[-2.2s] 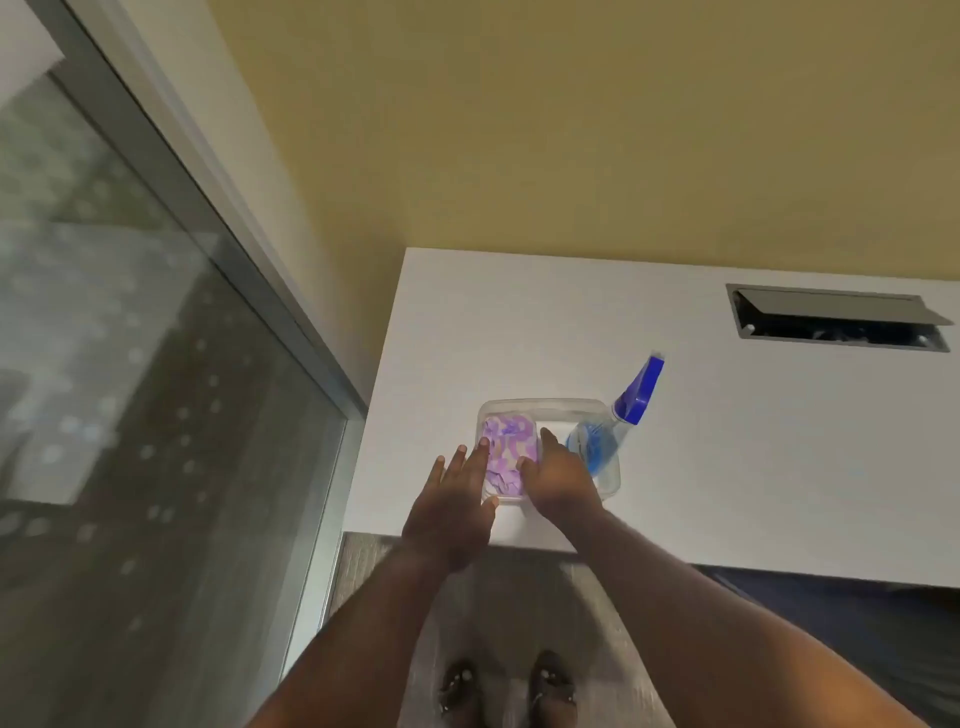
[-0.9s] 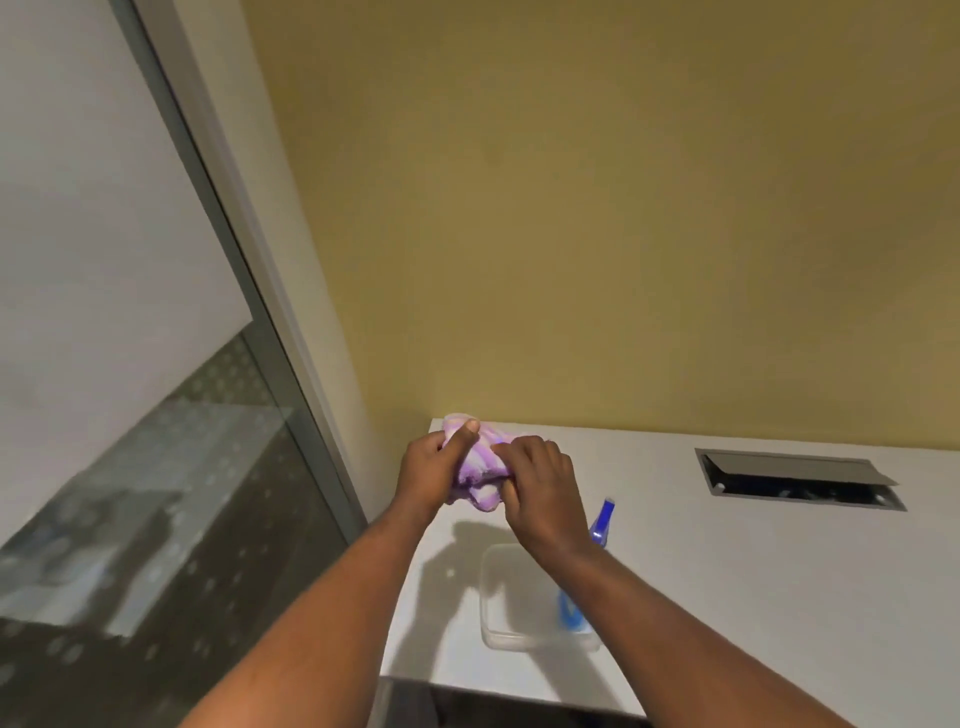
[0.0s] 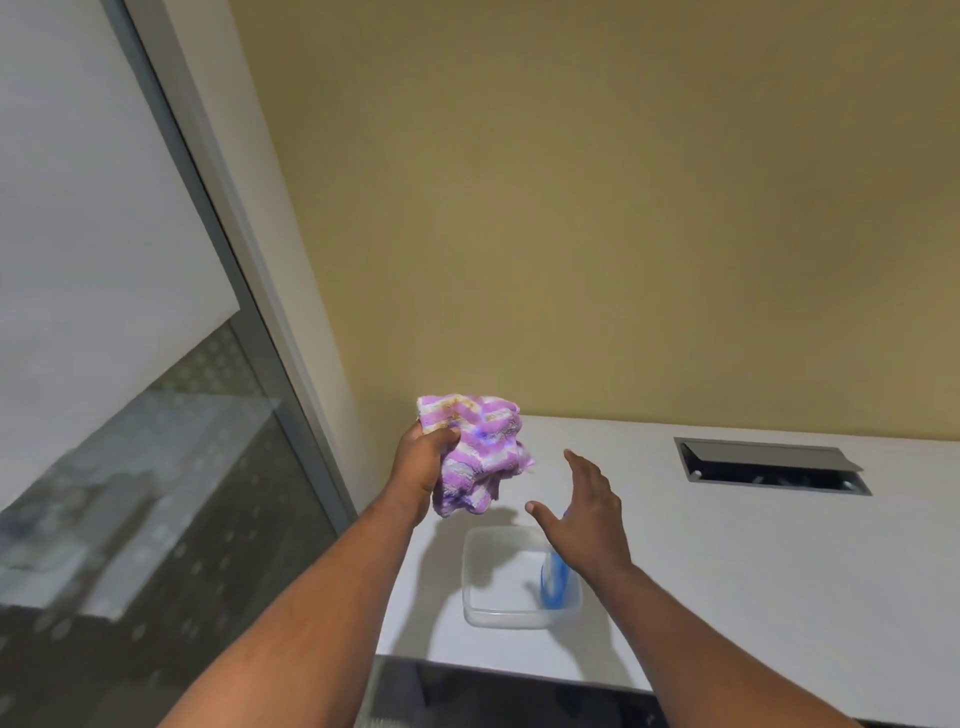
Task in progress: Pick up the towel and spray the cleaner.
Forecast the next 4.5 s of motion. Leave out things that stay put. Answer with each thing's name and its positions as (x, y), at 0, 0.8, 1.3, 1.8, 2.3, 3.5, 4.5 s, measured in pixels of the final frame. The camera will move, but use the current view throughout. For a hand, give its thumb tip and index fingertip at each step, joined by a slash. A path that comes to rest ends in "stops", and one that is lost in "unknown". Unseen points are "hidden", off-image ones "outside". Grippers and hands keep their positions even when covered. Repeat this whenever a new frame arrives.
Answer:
purple and white striped towel: (475, 453) (483, 499) (466, 411) (423, 235) (382, 185) (385, 180) (414, 195)
spray bottle with blue nozzle: (555, 573) (557, 554) (547, 516) (490, 396) (461, 374) (500, 442) (507, 443)
left hand: (456, 439)/(461, 424) (466, 487)/(470, 472) (444, 405)/(452, 387) (398, 233)/(416, 208) (348, 175)/(368, 152) (323, 145)/(339, 125) (360, 166)/(372, 145)
right hand: (531, 501)/(569, 454) (540, 521)/(567, 508) (533, 438)/(545, 455) (445, 224)/(477, 272) (394, 163)/(449, 243) (436, 302)/(476, 349) (444, 331)/(480, 358)

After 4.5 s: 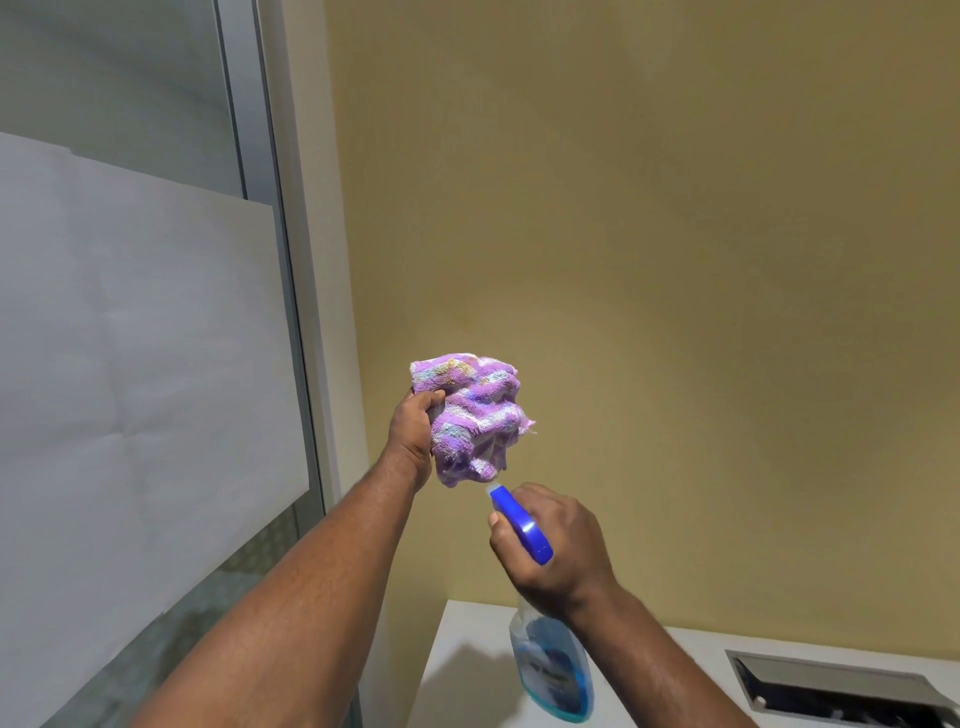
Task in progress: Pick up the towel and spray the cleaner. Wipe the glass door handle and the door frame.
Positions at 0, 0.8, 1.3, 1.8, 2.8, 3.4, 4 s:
purple and white striped towel: (473, 417) (499, 525) (513, 617) (513, 654) (531, 623) outside hidden
spray bottle with blue nozzle: (543, 621) (558, 660) outside outside outside stops
left hand: (439, 399)/(448, 387) (474, 510)/(482, 495) (489, 605)/(496, 586) (488, 639)/(495, 624) (500, 606)/(512, 588) outside/(454, 698) unknown
right hand: (497, 519)/(522, 540) (533, 577)/(556, 590) (561, 698)/(590, 684) outside (571, 637)/(597, 577) outside/(509, 700) unknown

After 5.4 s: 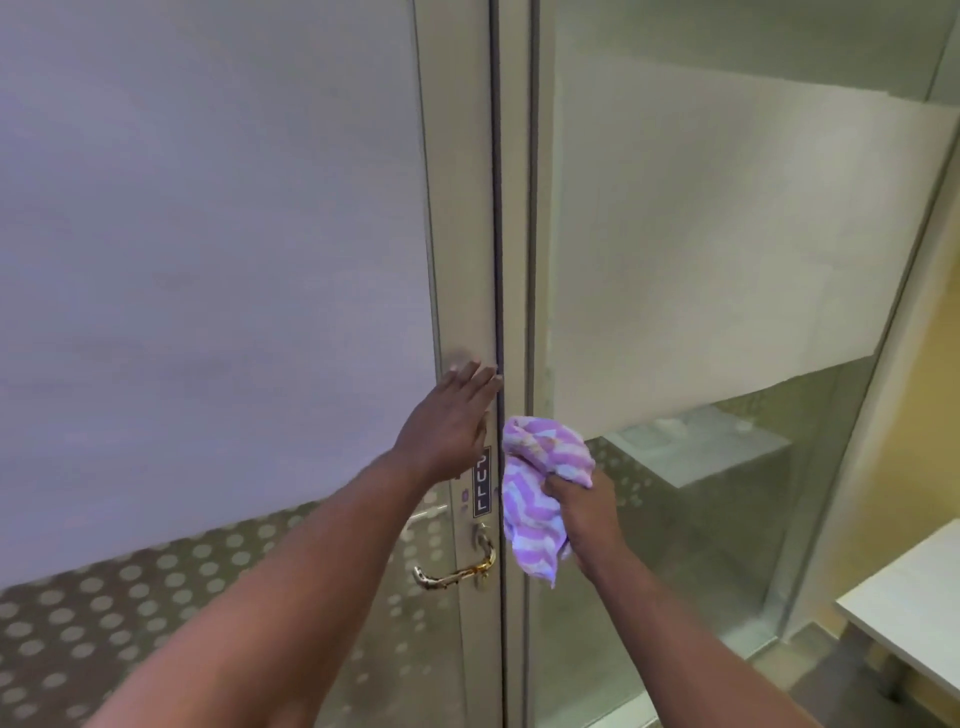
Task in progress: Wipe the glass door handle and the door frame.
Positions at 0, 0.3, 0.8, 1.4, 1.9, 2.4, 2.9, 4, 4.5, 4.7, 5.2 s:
purple and white striped towel: (537, 488) (515, 465) (476, 446) (476, 472) (479, 445) (468, 510) (478, 459) (476, 536) (473, 565) (465, 572) (430, 576)
left hand: (481, 414)/(495, 375) (488, 376)/(501, 338) stops
right hand: (548, 486)/(541, 471) (502, 445)/(502, 432) (476, 453)/(473, 431) (473, 497)/(476, 455) (472, 452)/(474, 425) (474, 527)/(451, 502) (471, 462)/(470, 433) (478, 543)/(470, 537) (483, 588)/(464, 562) (466, 600)/(456, 565) (421, 590)/(428, 554)

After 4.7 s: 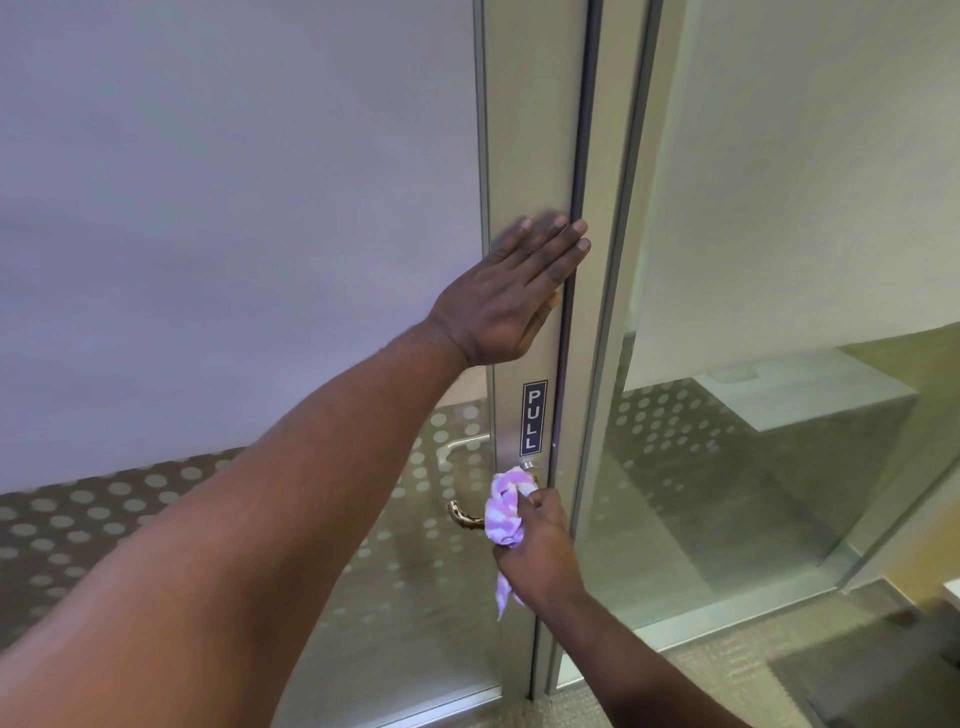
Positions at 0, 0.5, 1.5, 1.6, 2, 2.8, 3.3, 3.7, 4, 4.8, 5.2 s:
purple and white striped towel: (507, 516) (467, 518) (473, 539) (475, 540) (535, 541) (614, 464) (614, 422) (600, 440) (597, 427) (605, 394) (545, 414)
left hand: (553, 287)/(574, 234) (554, 288)/(574, 236) (555, 288)/(575, 236) (554, 289)/(576, 236) (553, 289)/(577, 236) (578, 355)/(570, 304) (591, 409)/(594, 370) (553, 369)/(588, 379) (585, 417)/(587, 368) (548, 303)/(562, 274) (552, 285)/(576, 245)
right hand: (505, 547)/(498, 507) (456, 533)/(466, 493) (459, 550)/(442, 535) (461, 557)/(445, 535) (482, 559)/(477, 543) (620, 451)/(620, 410) (631, 418)/(625, 388) (629, 417)/(616, 393) (677, 410)/(640, 371) (592, 414)/(607, 388) (544, 442)/(558, 417)

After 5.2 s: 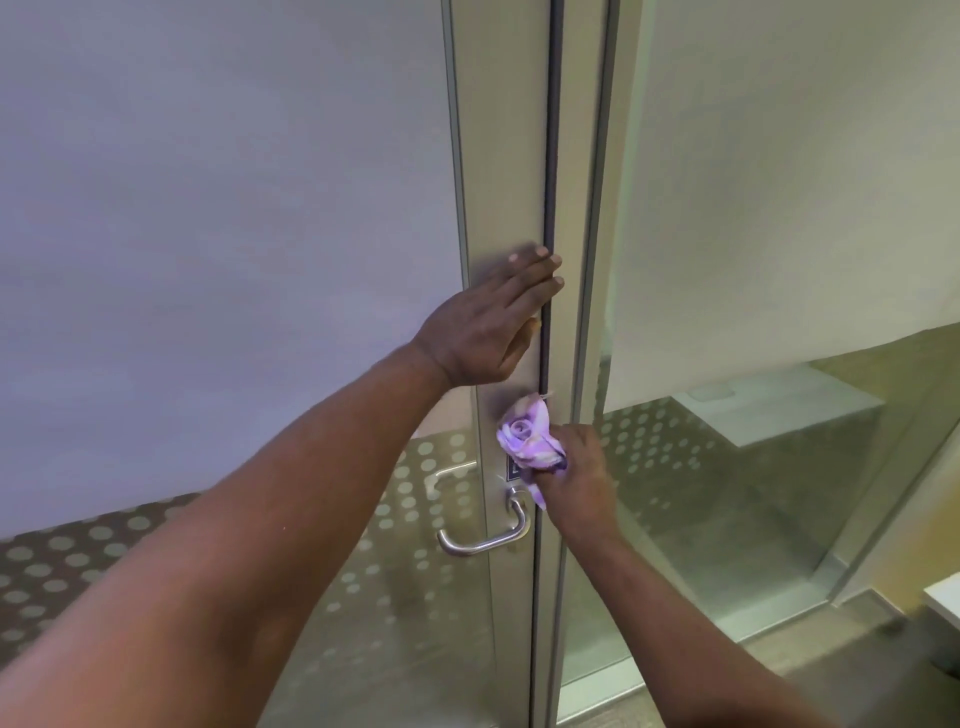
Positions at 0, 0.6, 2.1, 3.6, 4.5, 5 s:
purple and white striped towel: (530, 438) (510, 507) (513, 423) (526, 551) (515, 526) (430, 568)
right hand: (530, 466)/(542, 441) (528, 520)/(518, 494) (540, 438)/(523, 404) (510, 571)/(492, 544) (514, 530)/(514, 498) (425, 548)/(438, 551)

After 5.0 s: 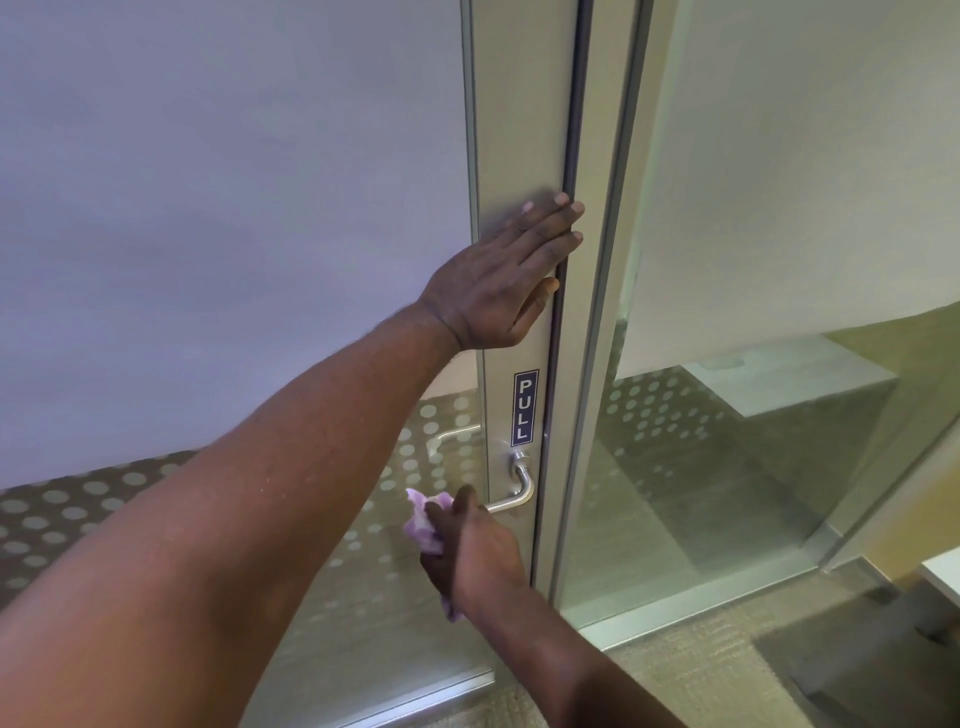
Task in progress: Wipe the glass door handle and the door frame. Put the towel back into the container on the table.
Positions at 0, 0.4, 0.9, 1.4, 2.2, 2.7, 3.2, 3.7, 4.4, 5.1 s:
purple and white striped towel: (432, 531) (495, 555) (529, 527) (499, 550) (554, 478) (672, 386) (703, 366) (919, 374) outside outside
left hand: (548, 273)/(571, 225) (550, 273)/(570, 226) (549, 272)/(570, 226) (550, 272)/(571, 226) (552, 272)/(576, 232) (662, 329)/(633, 357) (671, 374)/(659, 350) (893, 378)/(866, 313) outside outside
right hand: (427, 511)/(441, 515) (503, 529)/(493, 529) (539, 512)/(522, 487) (503, 540)/(485, 508) (576, 457)/(553, 439) (707, 369)/(694, 343) (769, 348)/(745, 316) (938, 382)/(938, 333) outside outside

